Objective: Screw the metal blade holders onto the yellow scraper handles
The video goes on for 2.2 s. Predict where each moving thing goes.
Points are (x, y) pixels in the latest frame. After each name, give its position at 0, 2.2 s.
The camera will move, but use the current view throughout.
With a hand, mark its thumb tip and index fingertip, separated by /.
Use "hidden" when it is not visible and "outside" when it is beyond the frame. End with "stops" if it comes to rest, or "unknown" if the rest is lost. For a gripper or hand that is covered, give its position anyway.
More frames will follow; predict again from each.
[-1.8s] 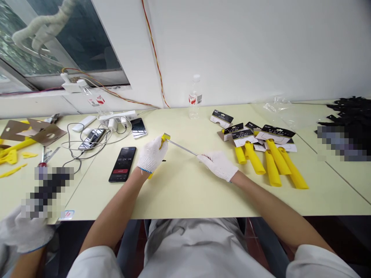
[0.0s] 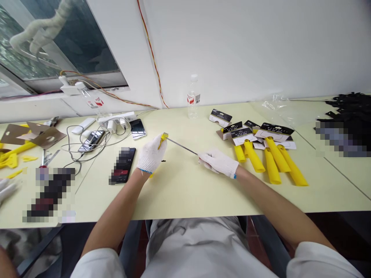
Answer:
yellow scraper: (161, 144) (160, 136)
black and white cardboard sleeve: (220, 117) (186, 154)
left hand: (165, 142)/(163, 145) (148, 127)/(147, 131)
right hand: (195, 155)/(202, 164) (190, 143)/(189, 141)

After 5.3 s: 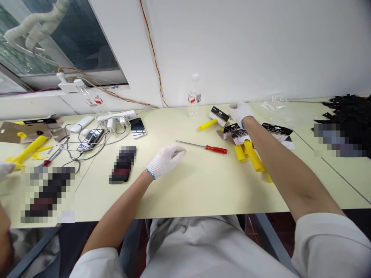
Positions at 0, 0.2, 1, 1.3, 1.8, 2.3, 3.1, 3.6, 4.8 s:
yellow scraper: hidden hidden (276, 141) (262, 125) (191, 143) (188, 150) (162, 135) (174, 144) (158, 142)
black and white cardboard sleeve: (277, 131) (277, 131) (278, 129) (261, 112) (185, 141) (188, 140) (217, 118) (236, 114) (236, 114)
left hand: (183, 153)/(184, 155) (183, 154)/(185, 153) (184, 155)/(186, 153) (183, 150)/(184, 146) (174, 138)/(170, 141) (167, 136)/(163, 143) (137, 124)/(138, 128) (154, 129)/(152, 133) (166, 135)/(160, 128)

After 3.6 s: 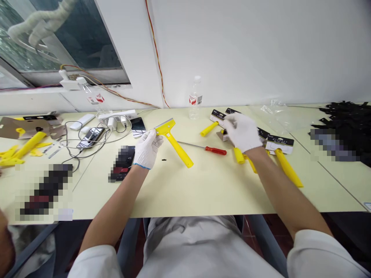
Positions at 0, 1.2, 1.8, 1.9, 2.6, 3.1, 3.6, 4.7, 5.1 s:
red-handled screwdriver: (206, 148) (204, 144) (206, 136) (206, 136) (194, 152) (194, 153) (194, 153) (197, 149) (195, 150)
yellow scraper: (175, 144) (159, 141) (160, 145) (160, 146) (161, 141) (160, 141) (161, 143) (175, 164) (179, 163)
left hand: (155, 129)/(153, 132) (167, 135)/(161, 128) (168, 137)/(161, 125) (167, 137)/(159, 124) (169, 140)/(166, 133) (165, 139)/(161, 132) (165, 139)/(162, 132) (178, 152)/(170, 134) (181, 148)/(172, 135)
right hand: (226, 121)/(222, 121) (200, 150)/(200, 143) unknown

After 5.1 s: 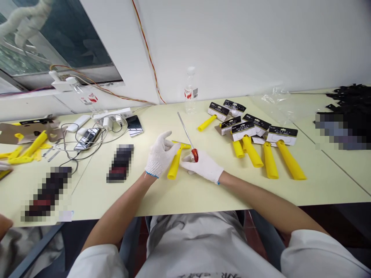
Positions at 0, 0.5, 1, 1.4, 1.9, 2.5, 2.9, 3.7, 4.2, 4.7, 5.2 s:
red-handled screwdriver: (191, 146) (201, 139) (209, 129) (194, 144) (193, 146) (195, 146) stops
yellow scraper: (176, 161) (178, 159) (158, 136) stops
left hand: (177, 145)/(168, 132) (180, 161)/(173, 163) (158, 133)/(159, 132) (164, 137)/(160, 128) (165, 138)/(163, 129) (164, 139)/(163, 131) (163, 140)/(164, 137) (162, 140)/(163, 139) stops
right hand: (180, 165)/(187, 164) (190, 145)/(197, 152) (206, 132)/(206, 142) (197, 147)/(202, 153) (195, 149)/(198, 153) (196, 148)/(201, 156) (197, 148)/(204, 158) (196, 149)/(204, 153) (195, 147)/(201, 160) (193, 152)/(205, 157) (193, 148)/(202, 159)

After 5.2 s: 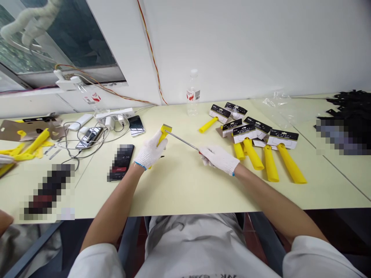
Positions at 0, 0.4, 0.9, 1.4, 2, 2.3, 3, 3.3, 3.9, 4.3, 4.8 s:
right hand: (194, 149)/(203, 160) (194, 150)/(205, 158) (197, 148)/(204, 158) (198, 147)/(204, 160) (197, 147)/(204, 159) (198, 148)/(204, 159) (196, 150)/(209, 155) (196, 150)/(204, 159) stops

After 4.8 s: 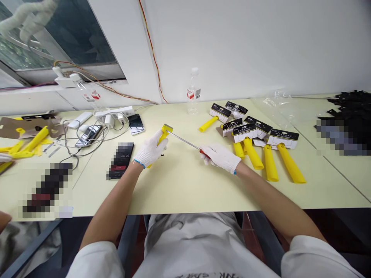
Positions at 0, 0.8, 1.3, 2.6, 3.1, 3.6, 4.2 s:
right hand: (199, 146)/(203, 159) (197, 146)/(208, 159) (195, 147)/(208, 159) (196, 150)/(205, 159) (195, 153)/(204, 157) (198, 153)/(205, 156) (205, 150)/(207, 151)

